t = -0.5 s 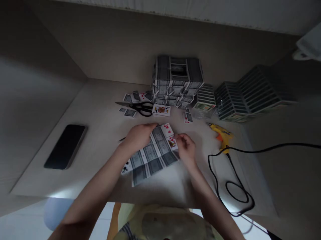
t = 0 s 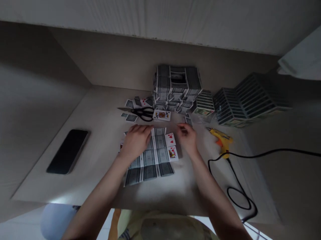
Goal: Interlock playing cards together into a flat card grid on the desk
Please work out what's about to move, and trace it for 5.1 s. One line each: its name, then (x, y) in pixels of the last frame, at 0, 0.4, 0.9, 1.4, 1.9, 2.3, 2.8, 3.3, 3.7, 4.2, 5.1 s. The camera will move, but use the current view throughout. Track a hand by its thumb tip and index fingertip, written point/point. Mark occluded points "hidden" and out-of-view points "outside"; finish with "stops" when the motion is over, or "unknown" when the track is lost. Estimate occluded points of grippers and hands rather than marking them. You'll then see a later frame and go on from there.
interlocked playing card grid: (149, 156) (154, 161) (158, 152) stops
black queen playing card: (162, 115) (162, 115) (163, 116) (166, 142) (165, 134) (163, 130) (155, 130) (156, 128) (158, 126) (157, 125) (153, 127)
king of spades card: hidden hidden hidden (161, 116) (162, 116) (175, 113) (162, 124) (165, 122) (164, 130) (161, 133) (160, 130)
left hand: (150, 136)/(156, 127) (158, 139)/(164, 130) (156, 126)/(157, 125) (164, 140)/(161, 142) (163, 136)/(162, 134) (160, 131)/(159, 130) (152, 127)/(152, 127) (156, 127)/(151, 125) (156, 127)/(155, 127) stops
right hand: (177, 127)/(175, 127) (166, 122)/(167, 112) (166, 125)/(170, 111) (168, 114)/(172, 119) (167, 114)/(170, 119) (180, 113)/(183, 118) (166, 129)/(168, 130) (167, 130)/(166, 126) (162, 133)/(164, 129) (161, 133)/(162, 132) (164, 130)/(164, 132)

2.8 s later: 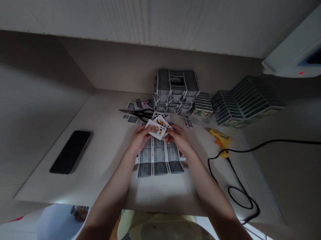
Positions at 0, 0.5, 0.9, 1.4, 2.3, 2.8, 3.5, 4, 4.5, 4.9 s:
king of spades card: (163, 124) (166, 122) (165, 129) (161, 132) (161, 130) stops
right hand: (167, 129)/(168, 129) (167, 129)/(167, 126) (163, 132)/(164, 129) (162, 132)/(162, 132) (165, 129)/(165, 132) stops

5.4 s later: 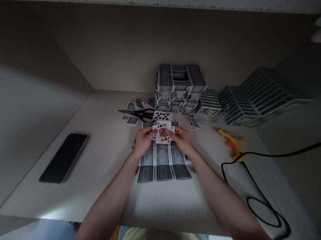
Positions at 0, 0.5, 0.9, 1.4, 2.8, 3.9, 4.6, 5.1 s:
black queen playing card: (154, 131) (155, 132) (155, 132) (156, 133) (172, 133) (172, 134) (174, 132) (172, 134)
left hand: (159, 130)/(160, 128) (160, 131)/(161, 128) (159, 130)/(161, 129) (156, 132)/(159, 133) (162, 134)/(160, 134) (160, 130)/(156, 141) stops
right hand: (167, 132)/(165, 131) (166, 132)/(165, 132) (166, 132)/(165, 132) (166, 132)/(165, 131) (164, 135)/(167, 136) (164, 135)/(166, 137) (166, 133)/(167, 134) (163, 136)/(167, 138)

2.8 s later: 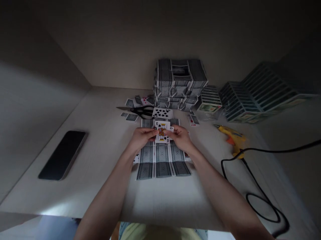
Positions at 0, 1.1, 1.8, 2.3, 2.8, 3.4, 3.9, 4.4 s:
king of spades card: (162, 132) (163, 132) (165, 130) (162, 133) (163, 132) (162, 128) (161, 126) (164, 125)
left hand: (161, 131)/(160, 131) (159, 127)/(155, 139) (161, 129)/(154, 139) (158, 127)/(155, 137) (161, 128)/(155, 139) (160, 127)/(159, 138) (157, 126)/(156, 135) (163, 132)/(161, 138)
right hand: (164, 132)/(166, 133) (164, 131)/(166, 133) (165, 130)/(166, 131) (163, 133)/(167, 135) (165, 131)/(167, 134) (169, 127)/(168, 129) stops

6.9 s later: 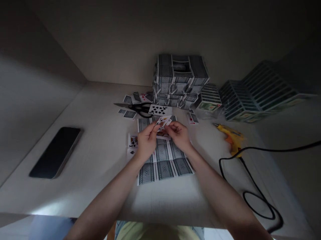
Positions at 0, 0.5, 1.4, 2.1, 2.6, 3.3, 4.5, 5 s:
king of spades card: (162, 123) (162, 123) (163, 122) (164, 122) (160, 121) (162, 125) (153, 128) (160, 127)
left hand: (158, 126)/(161, 124) (159, 126)/(161, 128) (161, 130)/(164, 125) (162, 128)/(165, 130) (158, 124)/(158, 133) (161, 125)/(160, 133) (161, 125)/(162, 123) (156, 125)/(153, 113)
right hand: (165, 127)/(165, 127) (165, 128)/(162, 130) (166, 127)/(163, 129) (166, 127)/(164, 130) (164, 127)/(164, 131) (168, 124)/(168, 132) (160, 132)/(159, 135) (163, 129)/(165, 116)

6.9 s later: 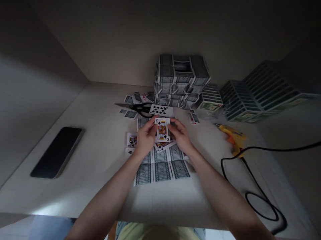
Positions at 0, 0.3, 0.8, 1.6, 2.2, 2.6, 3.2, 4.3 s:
left hand: (159, 126)/(159, 116) (159, 126)/(159, 118) (158, 126)/(158, 122) (158, 124)/(156, 120) (158, 125)/(156, 122) (158, 125)/(155, 124) (158, 126)/(158, 125) (156, 128)/(159, 128)
right hand: (168, 125)/(167, 121) (167, 125)/(167, 123) (167, 126)/(167, 126) (168, 124)/(164, 119) (168, 124)/(165, 122) (169, 124)/(166, 122) (169, 124)/(167, 123) (167, 128)/(167, 128)

